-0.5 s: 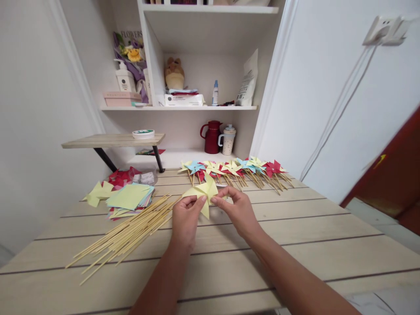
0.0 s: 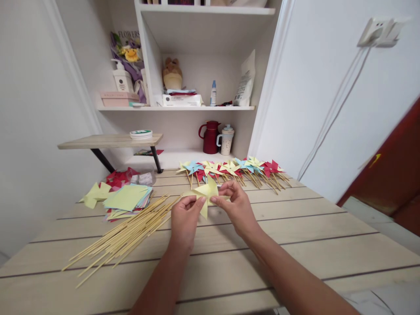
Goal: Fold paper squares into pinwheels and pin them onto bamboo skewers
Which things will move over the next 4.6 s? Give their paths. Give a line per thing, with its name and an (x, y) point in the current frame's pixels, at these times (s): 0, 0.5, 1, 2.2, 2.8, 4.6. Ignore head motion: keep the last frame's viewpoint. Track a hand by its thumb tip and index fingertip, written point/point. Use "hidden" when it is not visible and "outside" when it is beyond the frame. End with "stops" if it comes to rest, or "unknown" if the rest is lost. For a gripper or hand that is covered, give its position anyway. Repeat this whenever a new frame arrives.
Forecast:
yellow paper pinwheel: (207, 193) (207, 194) (210, 195) (210, 205) (201, 197) (195, 197)
left hand: (208, 197)/(203, 198) (207, 198)/(204, 200) (210, 200)/(207, 199) (205, 205)/(207, 207) (198, 199)/(200, 197) (194, 198)/(192, 198)
right hand: (213, 197)/(220, 190) (211, 199)/(213, 197) (212, 197)/(215, 199) (212, 204)/(214, 206) (218, 193)/(215, 191) (223, 213)/(220, 215)

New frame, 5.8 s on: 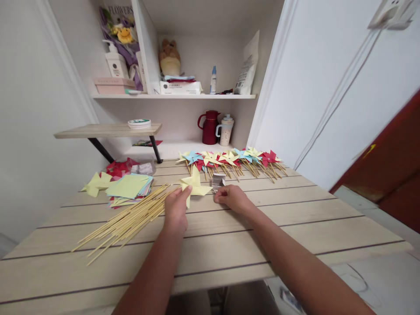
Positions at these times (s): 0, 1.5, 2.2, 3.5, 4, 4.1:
yellow paper pinwheel: (195, 186) (196, 186) (197, 184) (207, 185) stops
left hand: (194, 186)/(192, 186) (196, 186)/(194, 186) (197, 186)/(195, 184) (204, 188)/(203, 188) (204, 188)/(199, 188) (204, 188)/(199, 188)

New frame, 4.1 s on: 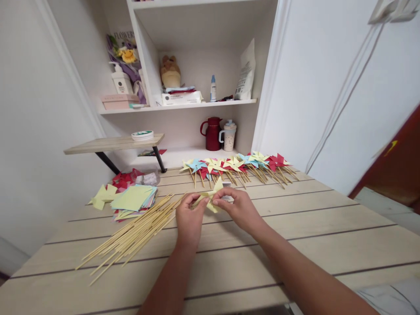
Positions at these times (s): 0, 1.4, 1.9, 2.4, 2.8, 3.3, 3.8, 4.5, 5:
yellow paper pinwheel: (212, 196) (214, 195) (214, 194) (216, 196) (218, 200) (216, 199) (220, 203) stops
left hand: (208, 199)/(203, 198) (209, 199)/(208, 196) (209, 199)/(209, 198) (205, 200)/(210, 199) stops
right hand: (214, 200)/(215, 204) (214, 198)/(216, 202) (214, 196)/(216, 200) (217, 197)/(221, 172) (222, 197)/(213, 195) (221, 196)/(215, 198) (222, 196)/(210, 195) (222, 196)/(214, 198) (225, 197)/(216, 197)

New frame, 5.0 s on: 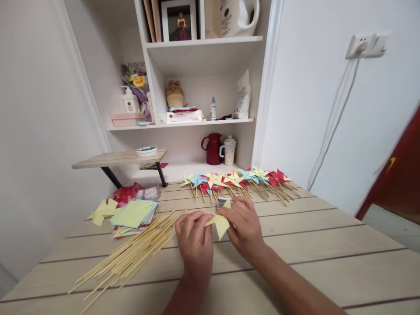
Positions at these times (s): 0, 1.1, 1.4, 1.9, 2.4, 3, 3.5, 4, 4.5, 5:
yellow paper pinwheel: (220, 221) (221, 222) (218, 215) (213, 209) (221, 220) (224, 225) (223, 226) (215, 216) (210, 212) (215, 214)
short bamboo skewer: (208, 223) (209, 222) (206, 219) (198, 218) hidden hidden (211, 225) (201, 223) hidden hidden
left hand: (206, 221)/(214, 218) (208, 220)/(215, 217) (204, 219)/(212, 215) (203, 215)/(206, 212) (203, 222)/(213, 218) (205, 221)/(215, 219) (208, 222)/(216, 218) (209, 217)/(213, 216) (207, 211)/(207, 212) (214, 213)/(212, 210)
right hand: (226, 215)/(217, 215) (227, 214)/(218, 215) (225, 212)/(218, 204) (215, 217)/(224, 186) (226, 213)/(222, 207) (227, 215)/(220, 218) (228, 214)/(220, 217) (221, 213)/(219, 205) (215, 214)/(215, 201) (214, 215)/(216, 211)

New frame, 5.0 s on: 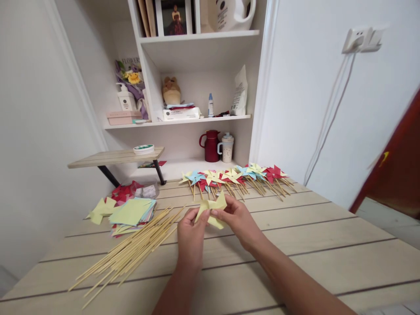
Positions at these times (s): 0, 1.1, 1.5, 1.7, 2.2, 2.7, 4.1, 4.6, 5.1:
yellow paper pinwheel: (212, 210) (215, 221) (215, 225) (216, 225) (216, 212) (222, 203) (225, 195) (227, 192) (225, 196)
short bamboo skewer: hidden hidden hidden hidden hidden (187, 232) (201, 224) (216, 222) (212, 220)
left hand: (211, 209)/(210, 207) (205, 217)/(213, 216) (203, 220)/(214, 218) (202, 222)/(214, 218) (204, 214)/(205, 210) (162, 206)/(165, 205) (192, 227)/(193, 234) (211, 227)/(209, 229) (213, 218)/(221, 226)
right hand: (211, 212)/(213, 207) (221, 212)/(217, 215) (222, 214)/(217, 217) (222, 215)/(216, 219) (222, 206)/(222, 207) (224, 201)/(228, 197) (225, 198)/(227, 199) (227, 194)/(230, 196) (224, 197)/(224, 201)

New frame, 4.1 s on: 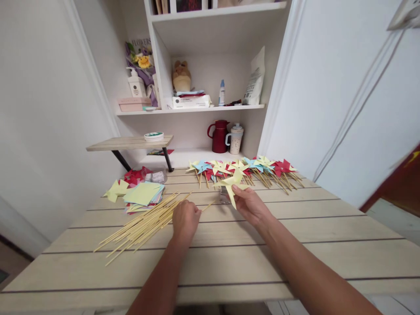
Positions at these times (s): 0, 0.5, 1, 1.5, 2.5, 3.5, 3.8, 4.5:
yellow paper pinwheel: (232, 184) (233, 181) (232, 184) (225, 216) (230, 219) (233, 208) stops
short bamboo skewer: (206, 208) (220, 207) (217, 205) (216, 197) (191, 184) (226, 200) stops
left hand: (197, 211)/(198, 217) (215, 212)/(214, 214) (219, 204)/(225, 212) (213, 202)/(220, 195) (191, 189)/(194, 185) (206, 213)/(224, 203) stops
right hand: (231, 186)/(232, 187) (234, 183)/(235, 185) (231, 185)/(230, 188) (231, 206)/(227, 209) (232, 207)/(232, 210) (238, 198)/(237, 200) stops

